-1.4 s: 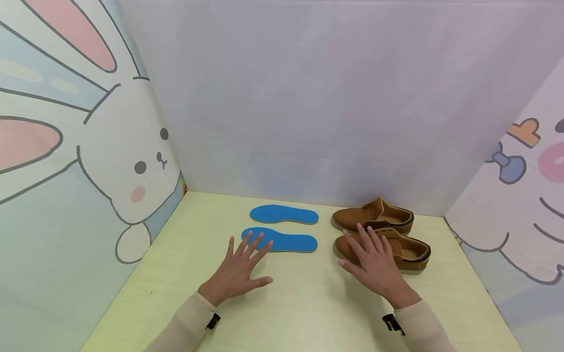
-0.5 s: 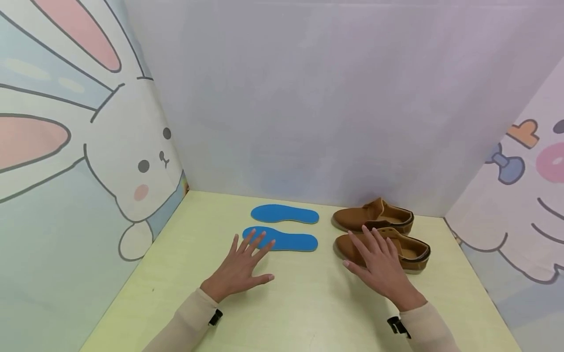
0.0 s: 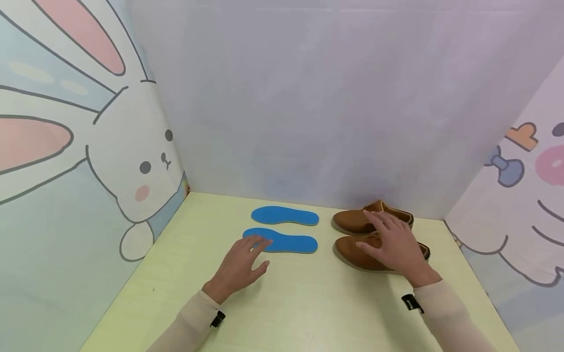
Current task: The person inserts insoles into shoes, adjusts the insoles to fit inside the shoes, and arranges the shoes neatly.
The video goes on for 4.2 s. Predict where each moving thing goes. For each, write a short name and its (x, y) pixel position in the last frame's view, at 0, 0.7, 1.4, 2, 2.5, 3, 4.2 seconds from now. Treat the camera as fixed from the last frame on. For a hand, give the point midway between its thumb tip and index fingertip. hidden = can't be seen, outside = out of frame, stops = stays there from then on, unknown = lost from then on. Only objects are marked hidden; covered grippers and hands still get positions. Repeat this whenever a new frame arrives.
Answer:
brown leather shoe: (368, 219) (368, 219) (367, 220) (369, 220) (369, 215) (364, 208) (317, 249)
left hand: (269, 256) (267, 264) (268, 267) (268, 270) (266, 271) (265, 270) (258, 262)
right hand: (364, 231) (377, 214) (376, 218) (376, 220) (376, 215) (373, 207) (324, 248)

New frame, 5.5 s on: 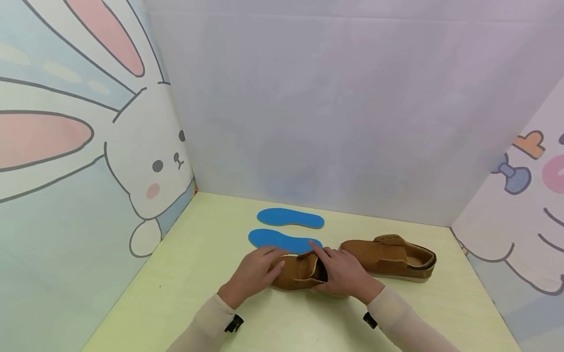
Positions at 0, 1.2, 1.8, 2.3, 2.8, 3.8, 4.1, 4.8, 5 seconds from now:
left hand: (287, 263) (291, 252) (300, 267) (298, 278) (298, 273) (305, 279) stops
right hand: (312, 270) (326, 275) (326, 275) (326, 276) (328, 277) (320, 260) stops

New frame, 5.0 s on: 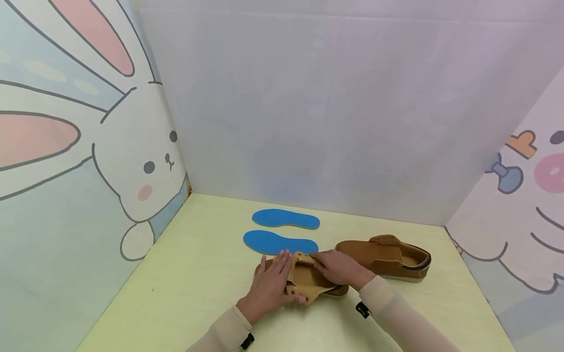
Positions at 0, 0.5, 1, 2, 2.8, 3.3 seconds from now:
right hand: (313, 264) (313, 262) (310, 252) (288, 216) (294, 229) (296, 232)

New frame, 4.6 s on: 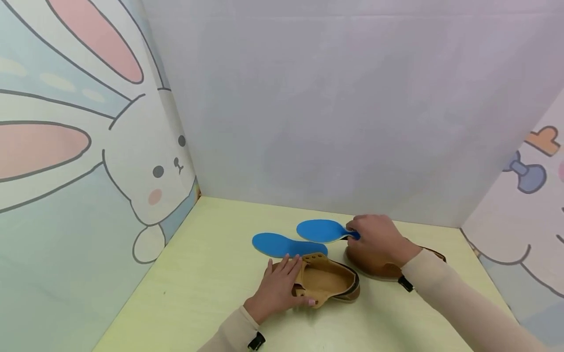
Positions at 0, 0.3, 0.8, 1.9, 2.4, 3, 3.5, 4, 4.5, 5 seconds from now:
blue insole: (333, 231) (342, 243) (349, 267) (330, 274) (322, 275) (316, 277) (315, 277) stops
right hand: (355, 241) (365, 253) (365, 266) (346, 281) (334, 281) (324, 283) (321, 284) (321, 285) (317, 284) (316, 284)

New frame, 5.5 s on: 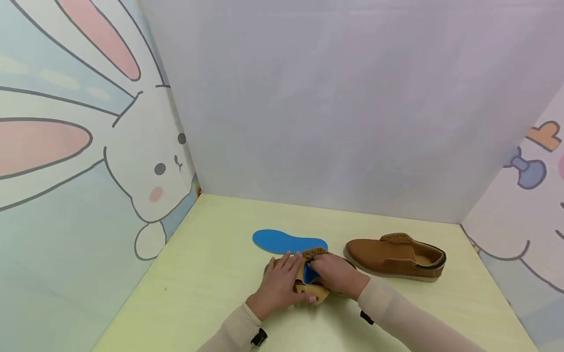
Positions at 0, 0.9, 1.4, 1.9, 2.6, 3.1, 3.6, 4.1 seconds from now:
right hand: (315, 279) (317, 284) (319, 288) (319, 290) (326, 292) (332, 294) (340, 290) (341, 288)

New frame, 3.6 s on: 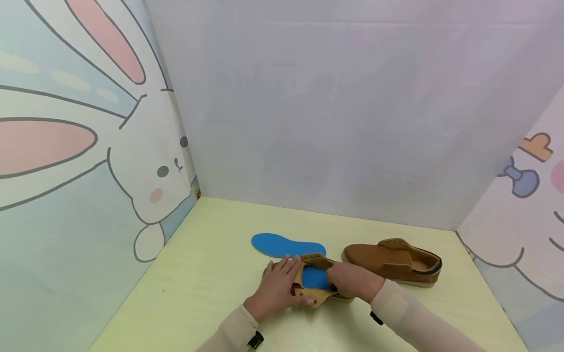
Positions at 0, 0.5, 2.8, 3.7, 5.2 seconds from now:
right hand: (338, 293) (339, 291) (334, 290) (320, 291) (314, 262)

